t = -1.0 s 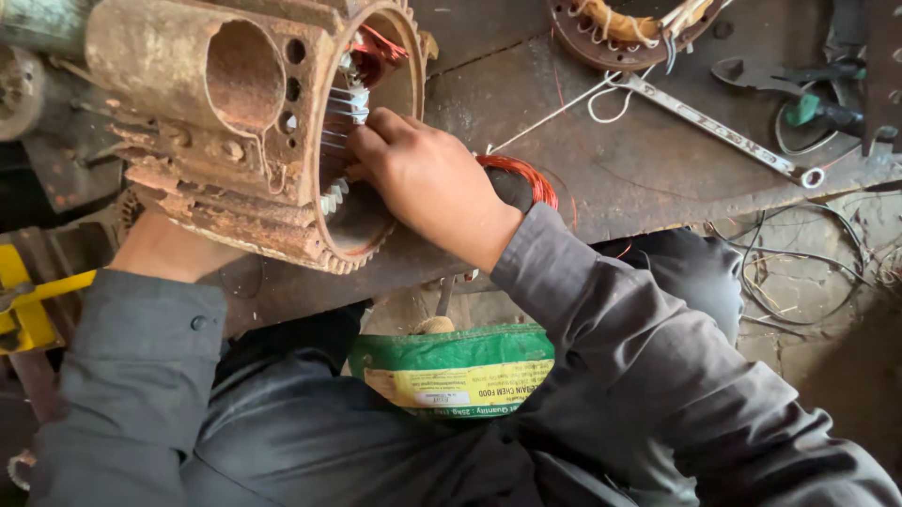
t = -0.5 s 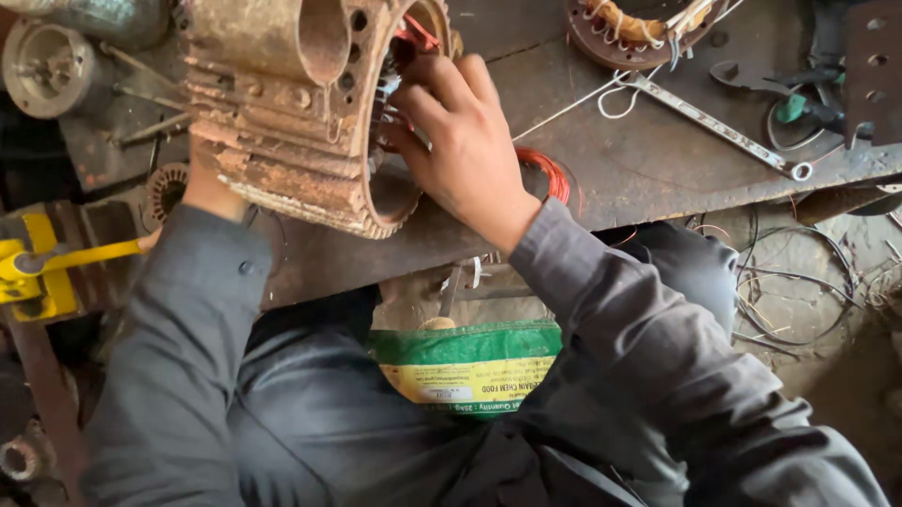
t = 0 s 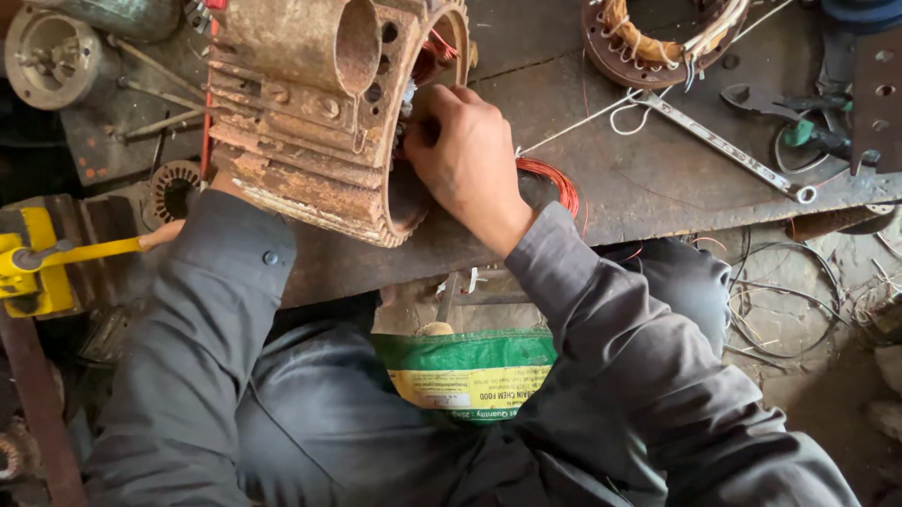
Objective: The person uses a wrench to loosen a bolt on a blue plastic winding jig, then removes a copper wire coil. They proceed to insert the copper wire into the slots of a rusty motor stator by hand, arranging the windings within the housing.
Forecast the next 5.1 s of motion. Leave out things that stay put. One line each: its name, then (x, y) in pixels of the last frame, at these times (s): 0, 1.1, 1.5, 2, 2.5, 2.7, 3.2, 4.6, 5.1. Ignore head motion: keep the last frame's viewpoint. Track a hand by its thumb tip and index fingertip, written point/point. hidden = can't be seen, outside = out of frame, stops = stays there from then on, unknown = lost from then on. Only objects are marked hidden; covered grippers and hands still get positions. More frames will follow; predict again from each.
rusty motor stator housing: (331, 113) (337, 113) (378, 107) (424, 116) (388, 107) (400, 99) (354, 123) (355, 117) (353, 99)
left hand: (271, 24)/(285, 6) (258, 37)/(285, 18) (303, 84)/(324, 74) (337, 103)/(351, 100) (301, 87)/(321, 73) (313, 83)/(332, 72) (319, 99)/(337, 89) (336, 104)/(348, 97) (335, 105)/(347, 98)
right hand: (416, 124)/(423, 115) (408, 136)/(420, 123) (413, 141)/(425, 111) (499, 145)/(481, 128) (530, 97)/(517, 86) (440, 142)/(440, 133) (435, 182)/(418, 156) outside outside

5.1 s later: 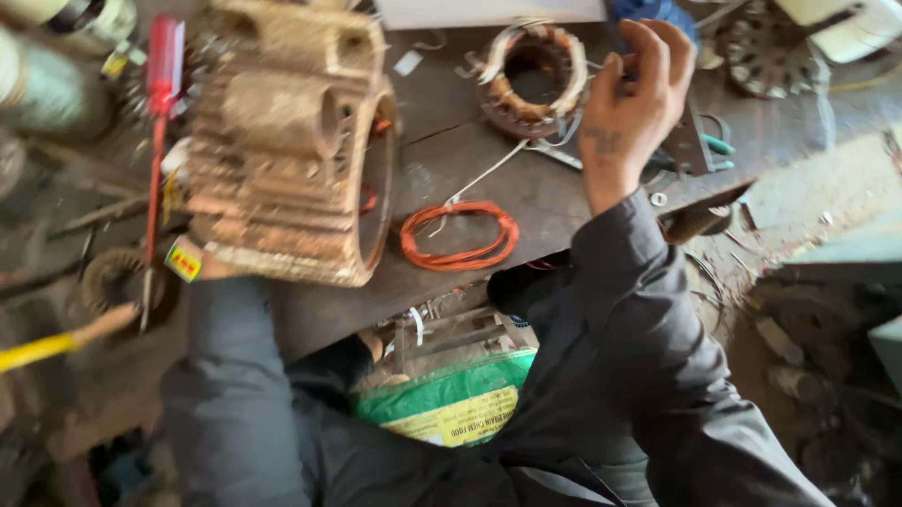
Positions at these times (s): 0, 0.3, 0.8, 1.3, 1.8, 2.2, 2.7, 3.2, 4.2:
rusty motor stator housing: (289, 155) (342, 129) (382, 139) (434, 121) (426, 151) (430, 178) (411, 182) (348, 176) (352, 160)
left hand: (272, 160)/(283, 154) (273, 165)/(283, 157) (321, 182)/(315, 174) (325, 183)/(332, 186) (304, 198)/(293, 185) (329, 186)/(317, 177) (345, 177)/(337, 174) (305, 210)/(291, 204) (348, 260)/(335, 252)
right hand: (616, 58)/(624, 28) (461, 149)/(458, 129) (479, 133)/(456, 152) (513, 182)/(526, 167) (520, 182)/(523, 154) (482, 178)/(481, 165) (552, 191)/(549, 180) (486, 427)/(467, 411) (560, 269)/(572, 246)

